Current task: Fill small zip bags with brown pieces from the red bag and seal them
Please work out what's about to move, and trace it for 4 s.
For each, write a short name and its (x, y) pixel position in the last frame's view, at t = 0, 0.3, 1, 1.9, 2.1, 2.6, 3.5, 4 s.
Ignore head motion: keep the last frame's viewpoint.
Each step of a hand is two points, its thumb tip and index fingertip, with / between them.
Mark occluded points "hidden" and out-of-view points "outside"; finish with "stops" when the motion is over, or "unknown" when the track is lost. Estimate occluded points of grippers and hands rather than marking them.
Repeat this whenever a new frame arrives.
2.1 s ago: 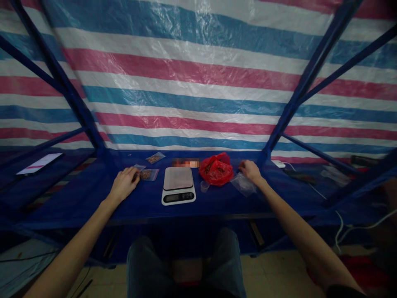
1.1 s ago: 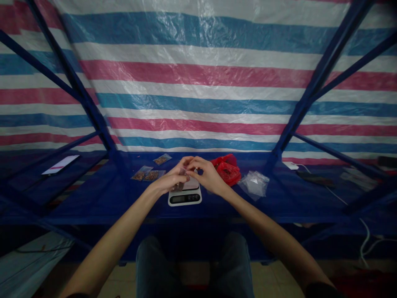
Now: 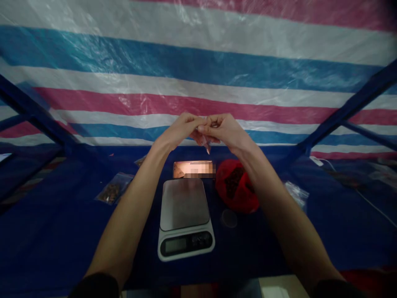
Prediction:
small clear zip bag of brown pieces: (206, 139) (204, 136) (205, 143) (201, 138) (203, 138) (200, 146) (200, 139) (198, 136)
left hand: (213, 119)/(206, 135) (205, 122)/(202, 132) (209, 137)/(206, 138) (205, 119)/(202, 132) (207, 121)/(204, 133) (203, 131)/(201, 137) (199, 135)/(198, 141) (197, 133)/(198, 139)
right hand: (195, 127)/(206, 135) (194, 121)/(203, 133) (192, 128)/(203, 136) (188, 121)/(200, 136) (189, 124)/(200, 137) (193, 122)/(201, 133) (203, 132)/(204, 135) (200, 131)/(202, 122)

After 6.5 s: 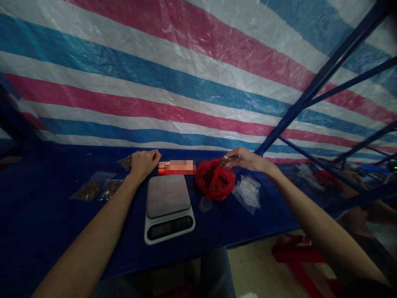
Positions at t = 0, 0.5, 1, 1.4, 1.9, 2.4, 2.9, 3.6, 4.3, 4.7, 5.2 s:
small clear zip bag of brown pieces: (225, 161) (227, 163) (225, 161) (225, 161) (254, 174) hidden hidden hidden hidden hidden hidden
small clear zip bag of brown pieces: (110, 190) (110, 190) (110, 190) (110, 190) (110, 190) (110, 190) (125, 183) (189, 113) (177, 140) (188, 134) (188, 139)
left hand: (156, 151)/(153, 158) (156, 151)/(153, 158) (157, 151)/(153, 158) (156, 151)/(153, 158) (156, 152)/(153, 159) (135, 172)/(135, 161) (130, 184)/(130, 187) (194, 105)/(186, 105) (180, 137)/(176, 140) (181, 121)/(173, 125) (195, 136)/(189, 141)
right hand: (224, 166)/(221, 165) (224, 158)/(225, 162) (226, 159)/(224, 163) (228, 157)/(227, 163) (255, 179)/(248, 169) (240, 194)/(238, 182) (277, 209)/(274, 197) (190, 102)/(197, 115) (180, 138)/(183, 138) (179, 129)/(185, 134) (178, 130)/(186, 137)

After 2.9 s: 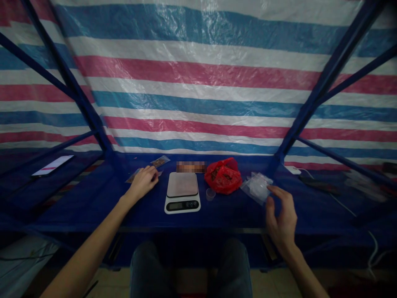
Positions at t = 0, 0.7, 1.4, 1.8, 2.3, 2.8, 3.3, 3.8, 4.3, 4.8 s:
small clear zip bag of brown pieces: (155, 175) (188, 125) (187, 144) (195, 139) (194, 142) (191, 144) (191, 142) (189, 145) (184, 135) (187, 129)
left hand: (158, 175)/(158, 178) (190, 120)/(186, 121) (190, 142)/(188, 145) (190, 131)/(185, 134) (199, 141)/(196, 145) (198, 141)/(195, 146) (195, 141)/(195, 145) (188, 142)/(184, 146) (185, 134)/(181, 140) (187, 126)/(175, 132)
right hand: (270, 198)/(268, 187) (187, 118)/(194, 126) (189, 142)/(192, 143) (188, 136)/(194, 140) (187, 137)/(194, 142) (186, 136)/(191, 141) (188, 134)/(194, 140) (190, 141)/(194, 143) (192, 132)/(192, 135) (191, 128)/(191, 131)

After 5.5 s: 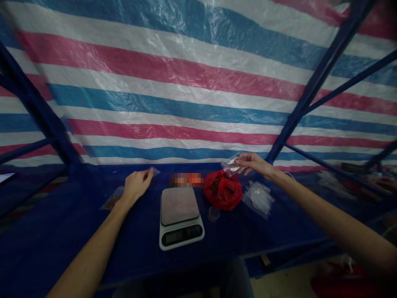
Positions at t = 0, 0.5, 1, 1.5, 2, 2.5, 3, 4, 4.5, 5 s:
small clear zip bag of brown pieces: (231, 165) (235, 172) (232, 171) (231, 169) (233, 168) (258, 186) hidden hidden hidden hidden
small clear zip bag of brown pieces: (113, 199) (113, 199) (113, 199) (113, 199) (113, 199) (116, 191) (120, 182) (189, 140) (182, 138) (191, 141)
left hand: (153, 170)/(151, 180) (152, 171)/(149, 180) (152, 171)/(150, 180) (151, 170)/(150, 179) (150, 170)/(148, 179) (134, 182)/(128, 171) (127, 181)/(133, 179) (190, 139)/(185, 132) (182, 132)/(176, 128) (194, 134)/(188, 142)
right hand: (233, 162)/(235, 163) (234, 172)/(239, 171) (235, 168)/(234, 170) (234, 167)/(236, 169) (235, 162)/(236, 164) (264, 195)/(252, 191) (261, 195)/(255, 178) (193, 136)/(197, 143) (189, 137)/(190, 141) (189, 137)/(194, 143)

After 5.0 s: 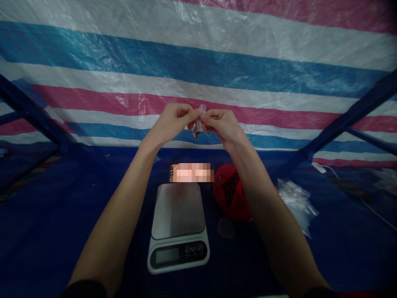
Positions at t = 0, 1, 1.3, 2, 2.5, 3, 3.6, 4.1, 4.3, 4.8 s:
small clear zip bag of brown pieces: (197, 122) (199, 134) (195, 133) (192, 136) (192, 123) (228, 117) (268, 169) (257, 169) (256, 168) (258, 172)
left hand: (204, 110)/(193, 123) (199, 130)/(198, 140) (200, 128)/(194, 137) (190, 132)/(183, 136) (189, 113)/(186, 125) (161, 100)/(157, 129) (145, 160)/(146, 168) stops
right hand: (195, 114)/(202, 124) (185, 118)/(200, 131) (190, 123)/(196, 129) (197, 134)/(201, 137) (198, 110)/(191, 123) (231, 106)/(226, 119) (264, 168)/(269, 167) (252, 171)/(255, 171) (251, 167)/(256, 173) (257, 172)/(257, 176)

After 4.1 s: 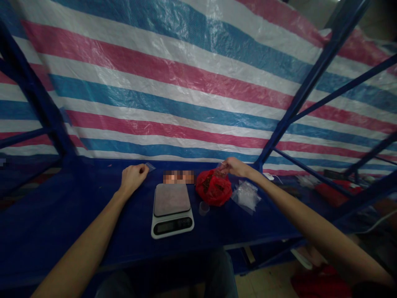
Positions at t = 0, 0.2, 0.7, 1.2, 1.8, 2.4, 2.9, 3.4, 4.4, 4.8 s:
small clear zip bag of brown pieces: (149, 167) (149, 167) (149, 167) (149, 167) (149, 167) (142, 159) (187, 125) (182, 131) (187, 138) (186, 143)
left hand: (146, 167)/(144, 174) (146, 167)/(145, 175) (147, 168)/(146, 175) (148, 168)/(147, 175) (137, 163)/(138, 164) (150, 158)/(151, 160) (193, 130)/(189, 122) (177, 124)/(174, 129) (192, 132)/(185, 139) (194, 143)/(187, 145)
right hand: (220, 172)/(222, 172) (219, 170)/(223, 173) (223, 172)/(223, 175) (224, 168)/(223, 172) (252, 169)/(241, 157) (249, 186)/(247, 172) (186, 125)/(190, 130) (187, 130)/(189, 135) (183, 132)/(190, 139) (179, 138)/(188, 142)

